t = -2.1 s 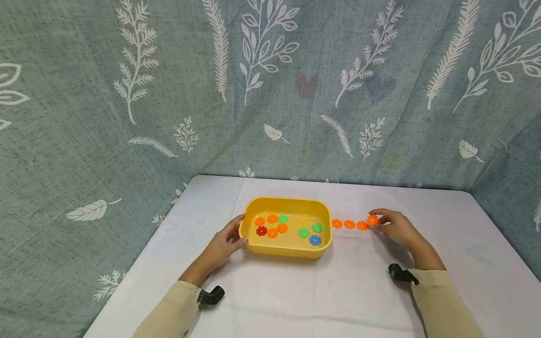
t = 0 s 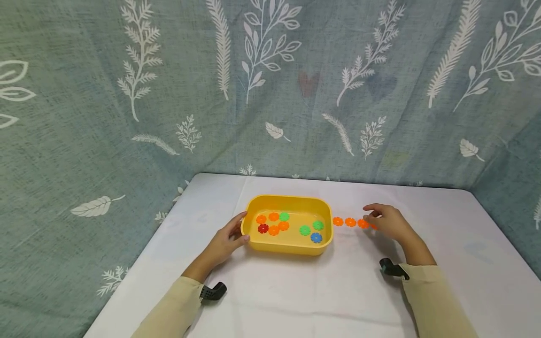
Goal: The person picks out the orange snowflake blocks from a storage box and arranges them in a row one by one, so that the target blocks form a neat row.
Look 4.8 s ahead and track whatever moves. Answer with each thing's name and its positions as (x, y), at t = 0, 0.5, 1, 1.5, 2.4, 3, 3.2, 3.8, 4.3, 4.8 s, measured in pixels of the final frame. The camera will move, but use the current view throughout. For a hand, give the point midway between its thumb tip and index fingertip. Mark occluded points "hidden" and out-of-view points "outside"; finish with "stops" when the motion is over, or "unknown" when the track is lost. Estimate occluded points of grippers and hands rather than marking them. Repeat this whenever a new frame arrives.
orange snowflake block: (284, 225) (284, 225) (284, 225) (284, 225) (283, 226) (285, 226) (285, 226) (287, 228) (285, 224) (304, 219)
right hand: (351, 213) (316, 204) (286, 207) (273, 216) (276, 227) (278, 228) (275, 226) (278, 226) (277, 222) (294, 217)

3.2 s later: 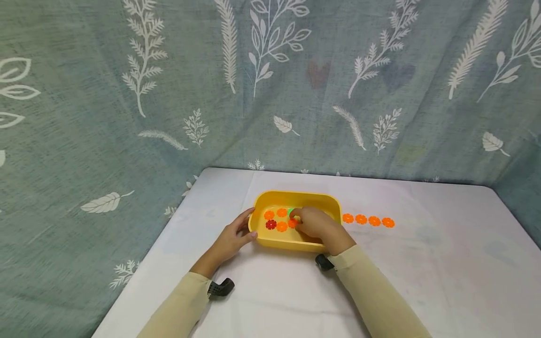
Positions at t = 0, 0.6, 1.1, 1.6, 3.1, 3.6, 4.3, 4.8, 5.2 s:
orange snowflake block: (292, 223) (294, 225) (293, 222) (312, 217) (406, 219) (405, 224) stops
right hand: (282, 223) (285, 223) (284, 219) (301, 214) (394, 214) (394, 220) stops

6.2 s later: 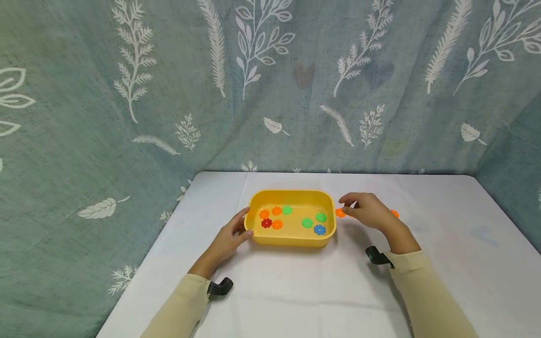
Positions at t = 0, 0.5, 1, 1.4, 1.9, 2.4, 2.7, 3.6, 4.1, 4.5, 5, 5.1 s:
orange snowflake block: (277, 224) (277, 224) (276, 224) (276, 223) (276, 224) (279, 225) (282, 218) (330, 205) (372, 199) (374, 219) stops
right hand: (330, 206) (284, 208) (259, 218) (261, 223) (266, 225) (271, 225) (272, 216) (319, 204) (363, 199) (376, 203) (363, 217) (363, 218)

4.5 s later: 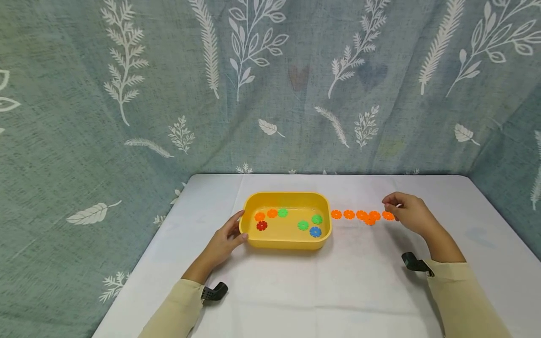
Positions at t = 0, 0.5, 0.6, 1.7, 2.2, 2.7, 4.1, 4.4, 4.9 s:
orange snowflake block: (369, 221) (369, 220) (369, 220) (402, 214) stops
right hand: (372, 204) (359, 219) (359, 219) (395, 211) (395, 212) (395, 214) (327, 197) (291, 193) (263, 202)

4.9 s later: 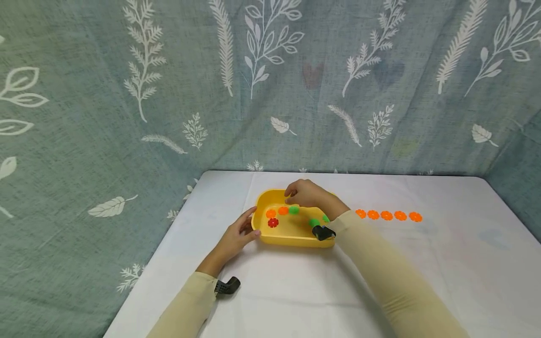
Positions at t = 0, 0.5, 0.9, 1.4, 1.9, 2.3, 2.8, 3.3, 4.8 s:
orange snowflake block: (283, 210) (283, 210) (282, 211) (283, 215) (287, 212) (295, 207) (308, 199) (330, 198) (419, 210)
right hand: (275, 200) (271, 207) (274, 212) (277, 216) (277, 211) (283, 204) (296, 196) (319, 195) (409, 206)

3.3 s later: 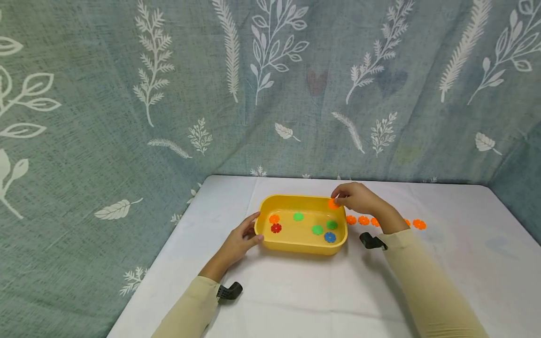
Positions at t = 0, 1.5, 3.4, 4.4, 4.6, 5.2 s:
orange snowflake block: (334, 204) (423, 217) (433, 226) stops
right hand: (323, 200) (412, 212) (402, 201) (308, 193) (294, 197) (266, 212)

